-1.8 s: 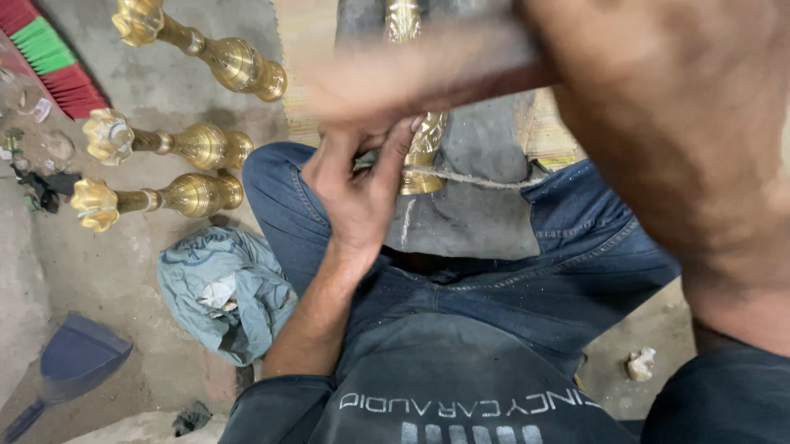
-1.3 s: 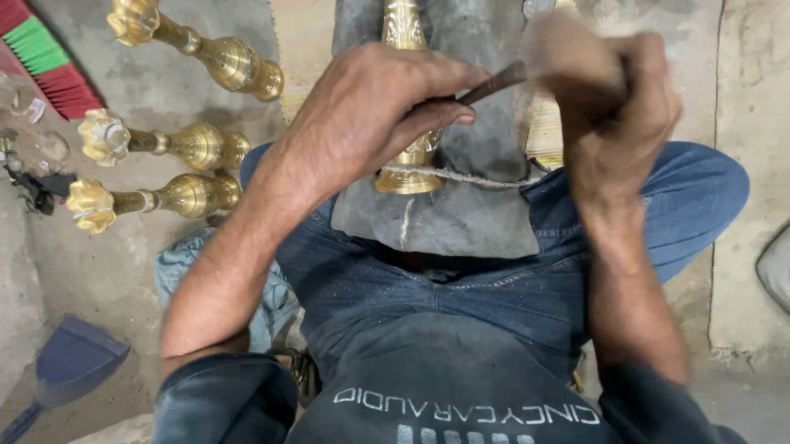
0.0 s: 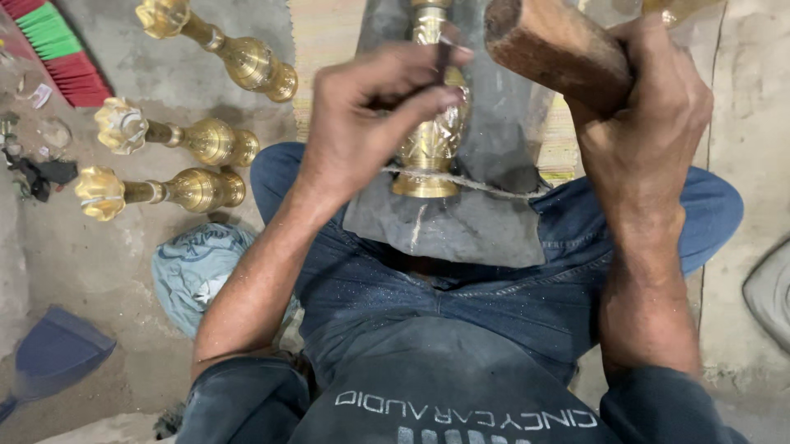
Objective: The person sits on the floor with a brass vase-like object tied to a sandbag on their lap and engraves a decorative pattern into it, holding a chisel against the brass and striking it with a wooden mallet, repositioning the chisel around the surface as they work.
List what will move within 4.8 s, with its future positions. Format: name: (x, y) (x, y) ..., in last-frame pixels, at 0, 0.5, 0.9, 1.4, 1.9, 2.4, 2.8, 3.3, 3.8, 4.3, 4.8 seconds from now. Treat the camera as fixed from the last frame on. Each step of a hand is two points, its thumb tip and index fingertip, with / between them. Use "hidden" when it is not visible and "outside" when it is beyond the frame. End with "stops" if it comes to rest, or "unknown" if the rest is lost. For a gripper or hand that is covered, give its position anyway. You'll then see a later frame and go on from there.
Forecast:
wooden mallet: (565, 52) (631, 31) (622, 30) (552, 37) (628, 49) (596, 131) (590, 175) (680, 150) (589, 108) (496, 24) (460, 37)
dark metal chisel: (442, 64) (461, 59) (459, 60) (457, 75) (482, 79) (503, 127) (512, 152) (496, 108) (484, 114) (421, 95) (403, 103)
left hand: (448, 96)/(444, 52) (463, 102)/(454, 49) (461, 100)/(454, 52) (463, 106)/(459, 59) (472, 120)/(477, 71) (484, 149)/(513, 110) (475, 156)/(519, 136) (475, 136)/(493, 89) (476, 142)/(493, 102) (440, 112)/(416, 86) (424, 114)/(402, 114)
right hand: (576, 82)/(610, 62) (621, 72)/(626, 44) (619, 68)/(629, 42) (627, 75)/(631, 41) (620, 75)/(648, 55) (604, 111)/(633, 115) (608, 126)/(630, 140) (633, 123)/(673, 125) (619, 97)/(635, 94) (583, 22)/outside (550, 21)/(561, 11)

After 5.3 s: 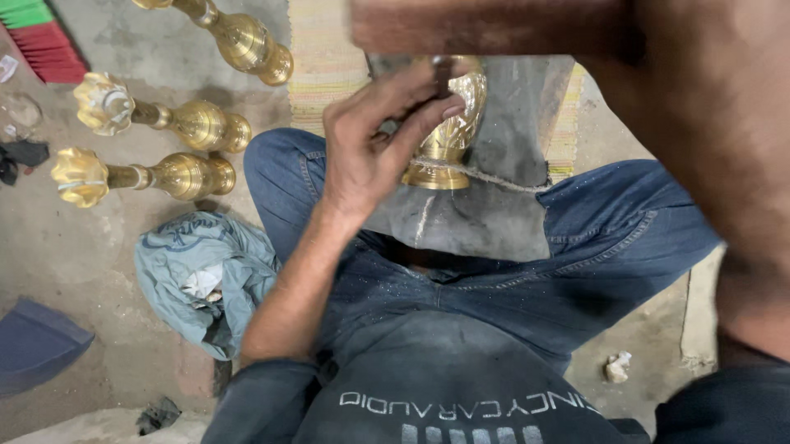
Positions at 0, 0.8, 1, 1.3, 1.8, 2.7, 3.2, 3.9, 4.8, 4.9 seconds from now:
wooden mallet: (506, 25) (568, 24) (654, 32) (523, 36) (551, 39) (575, 42) (533, 56) (591, 46) (557, 45) (585, 45)
dark metal chisel: (442, 81) (446, 77) (445, 75) (444, 82) (450, 76) (456, 81) (454, 93) (440, 70) (460, 75) (462, 71)
left hand: (451, 111)/(442, 88) (450, 111)/(441, 63) (449, 111)/(441, 63) (450, 111)/(438, 68) (454, 110)/(443, 69) (455, 120)/(445, 87) (459, 120)/(456, 73) (451, 109)/(442, 61) (462, 107)/(452, 61) (462, 115)/(458, 69)
right hand: (592, 32)/(604, 7) (609, 61)/(619, 33) (610, 67)/(622, 34) (610, 73)/(620, 40) (612, 90)/(620, 55) (628, 82)/(629, 40) (618, 103)/(626, 64) (647, 96)/(651, 65) (637, 67)/(660, 39) (629, 76)/(650, 46)

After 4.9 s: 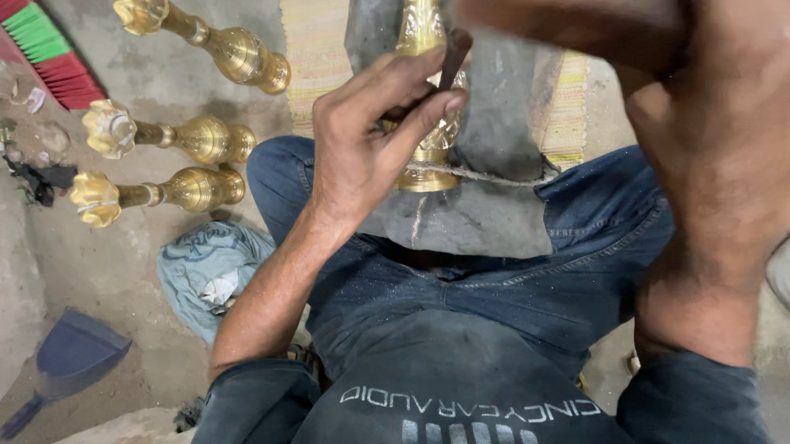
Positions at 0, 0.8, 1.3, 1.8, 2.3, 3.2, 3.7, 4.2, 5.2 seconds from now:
wooden mallet: (580, 25) (633, 74) (638, 63) (632, 113) (531, 19) (447, 62) (481, 33) (465, 64) (449, 64)
dark metal chisel: (452, 64) (501, 96) (480, 91) (509, 120) (407, 81) (419, 97) (426, 106) hidden hidden
left hand: (456, 110)/(447, 62) (482, 130)/(495, 81) (471, 130)/(475, 84) (475, 141)/(498, 97) (430, 106)/(408, 70) (422, 121)/(395, 121) (443, 123)/(420, 108) (423, 136)/(409, 123) (424, 138)/(411, 122)
right hand: (631, 53)/(650, 18) (618, 79)/(650, 70) (610, 82)/(647, 74) (600, 122)/(639, 111) (613, 43)/(617, 15) (567, 48)/(529, 4) (591, 39)/(577, 2) (592, 50)/(574, 24) (572, 32)/(551, 13)

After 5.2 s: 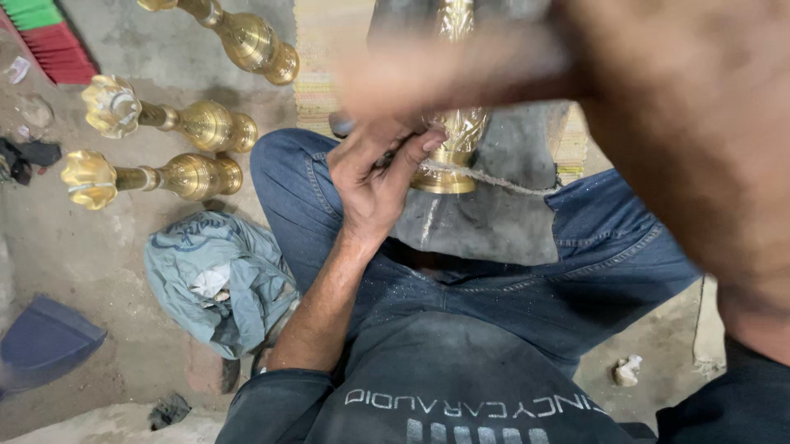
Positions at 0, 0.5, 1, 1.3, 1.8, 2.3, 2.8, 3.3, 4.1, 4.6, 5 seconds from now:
wooden mallet: (475, 68) (451, 76) (478, 26) (571, 34) (578, 72) (579, 100) (646, 161) (695, 161) (591, 145) (597, 150) (583, 166)
dark metal chisel: hidden hidden (351, 94) (420, 69) (484, 93) (494, 108) (521, 136) (515, 124) (507, 143) (512, 141) (506, 150)
left hand: (433, 141)/(421, 124) (420, 134)/(415, 123) (370, 106)/(355, 68) (437, 97)/(424, 54) (472, 130)/(483, 79) (486, 137)/(505, 91) (493, 156)/(520, 123) (488, 151)/(510, 109) (482, 161)/(510, 129) (485, 159)/(513, 124) (477, 165)/(510, 133)
right hand: (598, 47)/(582, 27) (544, 74)/(544, 28) (449, 100)/outside (518, 65)/(569, 7) (572, 116)/(605, 68) (600, 106)/(637, 97) (606, 100)/(631, 106) (612, 111)/(642, 110) (609, 109)/(645, 119) (602, 106)/(697, 105) (601, 118)/(681, 125)

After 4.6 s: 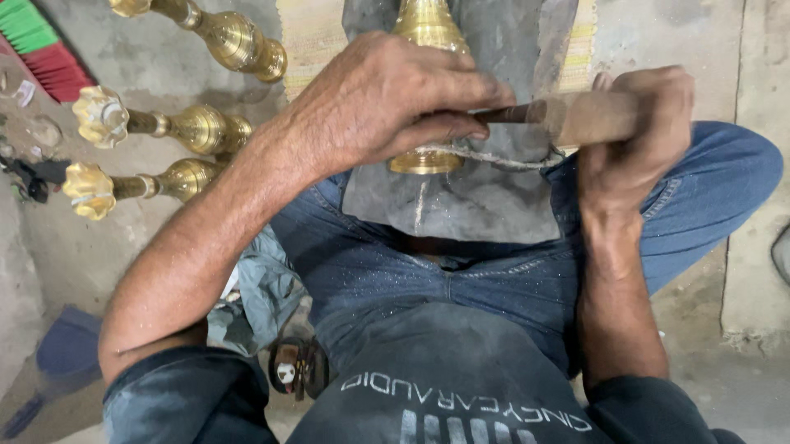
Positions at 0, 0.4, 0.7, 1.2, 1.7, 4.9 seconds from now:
wooden mallet: (599, 117) (584, 135) (630, 146) (607, 148) (641, 105) hidden
dark metal chisel: (504, 115) (499, 126) (503, 125) (511, 137) (473, 62) (501, 78)
left hand: (477, 136)/(503, 97) (470, 144)/(502, 107) (469, 147)/(498, 104) (476, 152)/(511, 113) (448, 99)/(463, 64) (477, 113)/(493, 65)
right hand: (602, 69)/(702, 56) (602, 83)/(685, 79) (620, 86)/(650, 86) (622, 95)/(652, 96) (578, 84)/(620, 67) unknown

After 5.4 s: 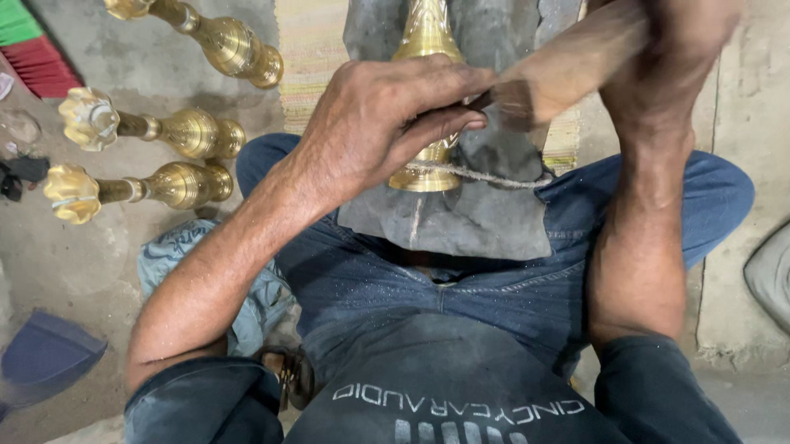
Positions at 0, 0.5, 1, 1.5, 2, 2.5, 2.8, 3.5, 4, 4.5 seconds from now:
wooden mallet: hidden hidden (692, 16) (663, 19) (668, 25) (569, 46) (560, 45) (562, 39) (655, 35) (634, 40)
dark metal chisel: (481, 100) (494, 94) (490, 87) (489, 90) (488, 85) (469, 99) (465, 99) (470, 91) (476, 79) (472, 86)
left hand: (476, 129)/(490, 82) (471, 132)/(482, 84) (471, 130)/(484, 82) (467, 129)/(478, 83) (467, 130)/(479, 80) (466, 128)/(473, 83) (463, 127)/(467, 84) (462, 125)/(472, 79) (454, 125)/(464, 82) (455, 131)/(452, 99)

